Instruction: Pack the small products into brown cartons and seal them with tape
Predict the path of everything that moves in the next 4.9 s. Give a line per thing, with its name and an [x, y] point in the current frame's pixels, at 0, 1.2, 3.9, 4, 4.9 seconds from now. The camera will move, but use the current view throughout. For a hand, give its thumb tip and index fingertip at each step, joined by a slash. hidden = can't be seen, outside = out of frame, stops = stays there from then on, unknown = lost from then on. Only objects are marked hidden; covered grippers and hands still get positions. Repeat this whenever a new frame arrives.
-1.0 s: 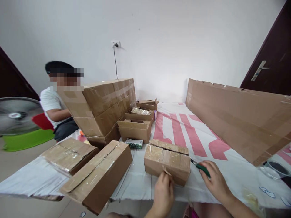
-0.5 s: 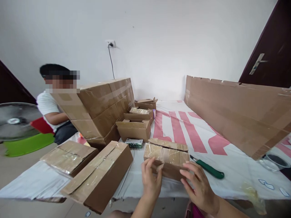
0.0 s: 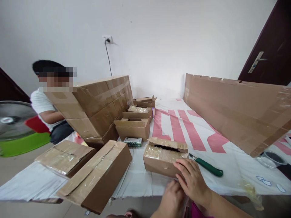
small brown carton: [165, 157] [167, 158] [167, 158] [168, 160] [168, 162]
left hand: [183, 193]/[189, 192] [184, 182]/[183, 182] [141, 158]/[139, 151] [145, 159]/[145, 153] [150, 166]/[150, 164]
right hand: [180, 173]/[173, 165] [206, 187]/[208, 191] unknown

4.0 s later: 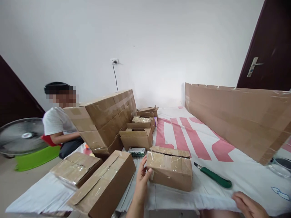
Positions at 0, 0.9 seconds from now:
left hand: [148, 168]/[148, 162] [152, 175]/[153, 174]
right hand: [229, 195]/[226, 193] [178, 167]/[177, 169]

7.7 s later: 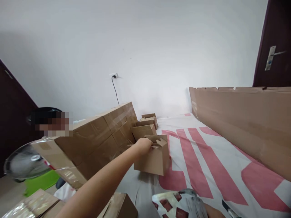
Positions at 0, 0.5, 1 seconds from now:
small brown carton: [152, 156] [142, 144] [140, 143]
white Meal snack packet: hidden [149, 164] [137, 158]
left hand: [155, 148]/[154, 145] [145, 138]/[144, 136] [147, 145]/[145, 142]

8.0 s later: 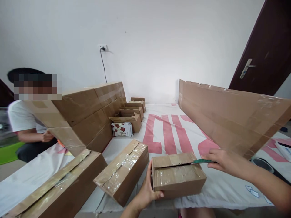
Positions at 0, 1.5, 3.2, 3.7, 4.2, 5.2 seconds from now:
green utility knife: [203, 161] [209, 172] stops
taped brown carton with colorful contents: [177, 175] [174, 179] hidden [170, 178] [181, 196] [181, 188]
left hand: [161, 197]/[151, 159] [155, 209]/[149, 165] unknown
right hand: [208, 165]/[201, 160] [199, 187]/[196, 183] [243, 179]/[244, 181] [231, 175]/[230, 178] [186, 183]/[179, 183] [213, 178]/[208, 168]

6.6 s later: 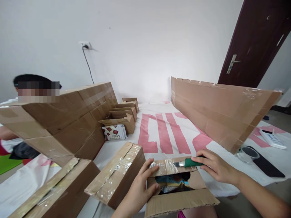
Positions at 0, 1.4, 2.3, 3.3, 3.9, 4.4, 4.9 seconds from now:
green utility knife: [192, 162] [193, 163] [192, 164] [194, 151] [177, 153] [175, 154] [174, 156]
taped brown carton with colorful contents: [178, 187] [177, 185] [177, 186] [178, 186] [180, 190] [181, 192] [181, 195]
left hand: [155, 184]/[159, 167] [153, 186]/[159, 167] [152, 190]/[160, 169] [158, 164]/[160, 161] [171, 163]/[171, 167] [169, 170]/[166, 175] [162, 178]/[159, 186]
right hand: [202, 165]/[191, 159] [199, 165]/[190, 159] [202, 168]/[193, 165] [195, 156]/[189, 147] [183, 160]/[179, 152] [182, 161]/[178, 154] [183, 162]/[177, 155]

